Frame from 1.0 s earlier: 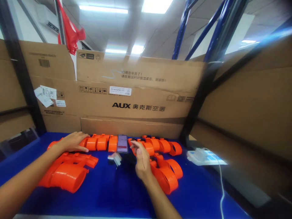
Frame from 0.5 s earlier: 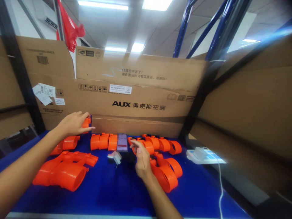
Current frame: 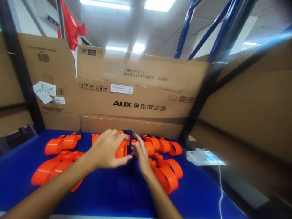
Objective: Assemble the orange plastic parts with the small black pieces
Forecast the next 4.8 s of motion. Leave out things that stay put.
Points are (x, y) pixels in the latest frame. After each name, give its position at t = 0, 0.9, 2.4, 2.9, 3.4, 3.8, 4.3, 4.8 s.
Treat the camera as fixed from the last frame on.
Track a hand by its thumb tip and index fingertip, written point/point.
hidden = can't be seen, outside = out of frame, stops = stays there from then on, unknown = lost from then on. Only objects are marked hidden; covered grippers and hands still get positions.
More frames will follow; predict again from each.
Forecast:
orange plastic tape dispenser frame: (121, 148) (122, 160) (113, 155) (113, 158) (114, 162) (125, 170) (123, 173) (119, 169)
small blue plastic cutter piece: hidden hidden (119, 132) (121, 134) (123, 138) (128, 144) (125, 145) (123, 144)
left hand: (129, 156)/(126, 139) (123, 140)/(123, 137) (110, 132)/(117, 138) unknown
right hand: (136, 142)/(136, 134) (131, 144)/(130, 142) (130, 149)/(128, 145) (135, 160)/(134, 163) (133, 152)/(131, 149) (132, 149)/(133, 139) (131, 151)/(129, 141) (130, 152)/(128, 139)

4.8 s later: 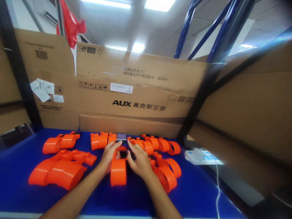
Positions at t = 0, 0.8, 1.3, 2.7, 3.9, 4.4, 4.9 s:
orange plastic tape dispenser frame: (119, 168) (123, 171) (123, 172) (108, 159) (118, 171) hidden hidden
small blue plastic cutter piece: (122, 144) (123, 146) (126, 146) (126, 156) hidden hidden hidden
small black roller: hidden hidden hidden (109, 136) (125, 144) (131, 154) hidden
left hand: (122, 141)/(123, 143) (126, 145)/(125, 145) (124, 142)/(125, 147) (107, 134)/(113, 139) (120, 140)/(122, 144) unknown
right hand: (129, 151)/(127, 139) (129, 153)/(126, 142) (129, 150)/(128, 145) (126, 158)/(124, 159) (130, 147)/(129, 141) (128, 153)/(129, 152) (128, 154)/(126, 152)

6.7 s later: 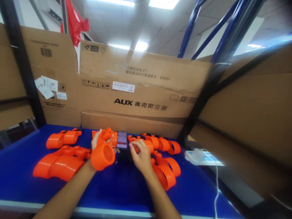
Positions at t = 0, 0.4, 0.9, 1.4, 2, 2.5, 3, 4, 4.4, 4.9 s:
orange plastic tape dispenser frame: hidden (103, 153) (114, 148) (126, 142) (90, 130) (85, 137) stops
orange plastic tape dispenser frame: (71, 137) (71, 137) (71, 137) (71, 137) hidden hidden (71, 137) (111, 138) (131, 156) (125, 157)
small metal pin: (131, 141) (117, 149) hidden hidden hidden hidden hidden hidden hidden hidden
small blue plastic cutter piece: hidden hidden hidden hidden hidden hidden hidden (114, 121) (136, 135) (132, 136)
right hand: (131, 144)/(130, 144) (121, 149)/(118, 146) (119, 166)/(121, 142) (128, 151)/(131, 137) (139, 147)/(133, 138) (141, 146)/(133, 139) (141, 145)/(133, 140) (134, 143)/(130, 138) (135, 140)/(134, 136) (131, 142)/(130, 141)

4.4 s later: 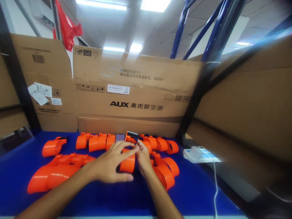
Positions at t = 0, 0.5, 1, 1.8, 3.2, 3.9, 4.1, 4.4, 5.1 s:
orange plastic tape dispenser frame: (128, 159) (122, 160) (122, 165) (121, 165) (112, 166) (121, 173) (121, 175) (121, 176) (121, 173)
small blue plastic cutter piece: (132, 137) (129, 138) (124, 141) (124, 141) (119, 139) (125, 146) (123, 147) stops
left hand: (129, 173)/(137, 148) (124, 140)/(125, 138) (124, 144)/(123, 143) (123, 142)/(123, 142) (113, 139)/(115, 143) (124, 147)/(124, 146) stops
right hand: (132, 143)/(131, 138) (129, 145)/(127, 143) (128, 148)/(127, 153) (128, 148)/(126, 153) (133, 158)/(133, 162) (129, 151)/(128, 142) (128, 152)/(125, 144) (128, 152)/(124, 143) (129, 155)/(126, 141)

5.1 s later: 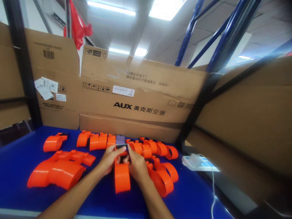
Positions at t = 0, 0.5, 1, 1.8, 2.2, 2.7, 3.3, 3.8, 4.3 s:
orange plastic tape dispenser frame: (122, 174) (120, 175) (120, 177) (107, 161) (110, 164) (117, 176) (111, 166) (116, 176) (123, 174)
small blue plastic cutter piece: (122, 148) (122, 147) (123, 148) (130, 153) hidden hidden hidden hidden hidden
small black roller: hidden hidden hidden (108, 136) (112, 139) (125, 149) (127, 160) hidden hidden
left hand: (126, 147)/(125, 149) (124, 145)/(124, 149) (125, 147)/(124, 151) (106, 134)/(111, 142) (111, 136)/(115, 145) (124, 146)/(124, 147) (113, 135)/(118, 143) (123, 145)/(123, 143) (128, 152)/(127, 145)
right hand: (129, 157)/(127, 142) (128, 155)/(127, 143) (128, 155)/(127, 147) (129, 153)/(127, 153) (125, 153)/(122, 151) (126, 152)/(124, 145) (125, 160)/(127, 158) (128, 151)/(127, 146) (133, 146)/(132, 146)

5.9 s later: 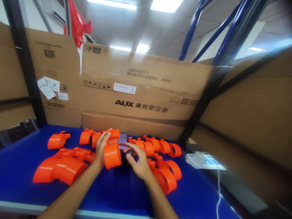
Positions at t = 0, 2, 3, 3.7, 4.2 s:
orange plastic tape dispenser frame: (57, 141) hidden (131, 157) (123, 164) (125, 166)
right hand: (126, 154)/(125, 143) (139, 145)/(131, 144) (137, 142)/(140, 134) (132, 147)/(130, 151) (133, 150)/(133, 156)

